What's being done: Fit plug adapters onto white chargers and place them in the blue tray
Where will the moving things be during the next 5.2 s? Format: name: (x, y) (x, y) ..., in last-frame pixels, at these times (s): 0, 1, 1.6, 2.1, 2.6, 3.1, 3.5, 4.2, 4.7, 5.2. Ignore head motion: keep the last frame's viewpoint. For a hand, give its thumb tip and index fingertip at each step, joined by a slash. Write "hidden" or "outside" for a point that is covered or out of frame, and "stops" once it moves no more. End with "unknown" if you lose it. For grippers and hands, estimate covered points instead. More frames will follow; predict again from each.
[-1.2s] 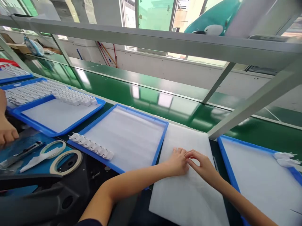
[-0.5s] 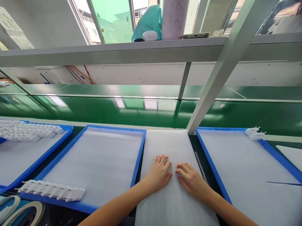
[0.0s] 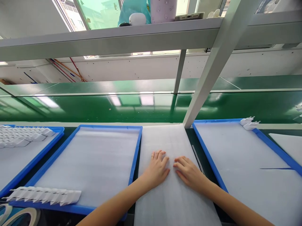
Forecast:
left hand: (167, 169)/(170, 160) (171, 174)/(169, 163) stops
right hand: (180, 169)/(174, 169) (180, 173)/(174, 172) stops

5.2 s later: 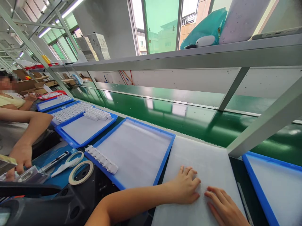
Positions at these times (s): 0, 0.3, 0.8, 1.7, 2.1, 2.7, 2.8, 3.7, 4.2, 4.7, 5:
white charger with two-pin plug adapter: hidden hidden (283, 152) (283, 152) (283, 152) hidden hidden (213, 132) (204, 136) (245, 203) (234, 199)
left hand: (200, 196)/(199, 182) (200, 196)/(199, 182) (200, 197)/(199, 182) (200, 196)/(199, 181) (200, 196)/(199, 181) (197, 190)/(200, 180) (196, 189)/(201, 179) (202, 204)/(199, 179) (197, 175)/(195, 156) (215, 202)/(214, 190) (216, 210)/(217, 197)
right hand: (211, 203)/(205, 194) (211, 202)/(205, 194) (211, 203)/(205, 194) (210, 202)/(205, 194) (210, 201)/(204, 194) (213, 197)/(204, 192) (213, 197)/(204, 191) (207, 124)/(211, 122) (211, 130)/(210, 131) (233, 194)/(227, 184) (229, 205)/(221, 197)

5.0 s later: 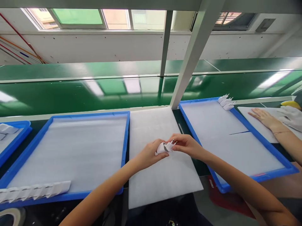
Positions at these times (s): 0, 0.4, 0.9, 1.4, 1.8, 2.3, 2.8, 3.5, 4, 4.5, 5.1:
white charger with two-pin plug adapter: (165, 148) (165, 148) (166, 149) (166, 150) (165, 148) (166, 145) (167, 146) (119, 145) (75, 195) (72, 190) (72, 190)
left hand: (168, 155)/(167, 146) (170, 159)/(168, 150) (170, 161)/(168, 154) (171, 159)/(167, 155) (169, 154)/(168, 150) (168, 155)/(164, 146) (167, 153)/(164, 145) (159, 145)/(159, 139) unknown
right hand: (172, 147)/(168, 145) (172, 148)/(170, 147) (172, 148)/(169, 149) (170, 151)/(169, 151) (168, 148)/(167, 149) (171, 151)/(169, 145) (168, 153)/(170, 145) (118, 158)/(121, 146) (81, 197)/(76, 193) (121, 161)/(120, 161) (163, 142)/(160, 143)

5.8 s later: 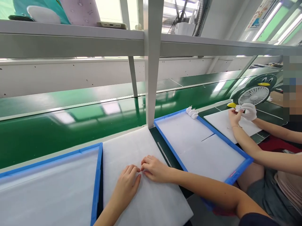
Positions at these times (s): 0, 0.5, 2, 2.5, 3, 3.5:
left hand: (138, 175)/(141, 175) (139, 174)/(141, 174) (140, 183)/(142, 182) (140, 183)/(142, 181) (140, 183)/(142, 181) (141, 182)/(144, 180)
right hand: (145, 172)/(142, 173) (145, 172)/(142, 171) (148, 175)/(144, 179) stops

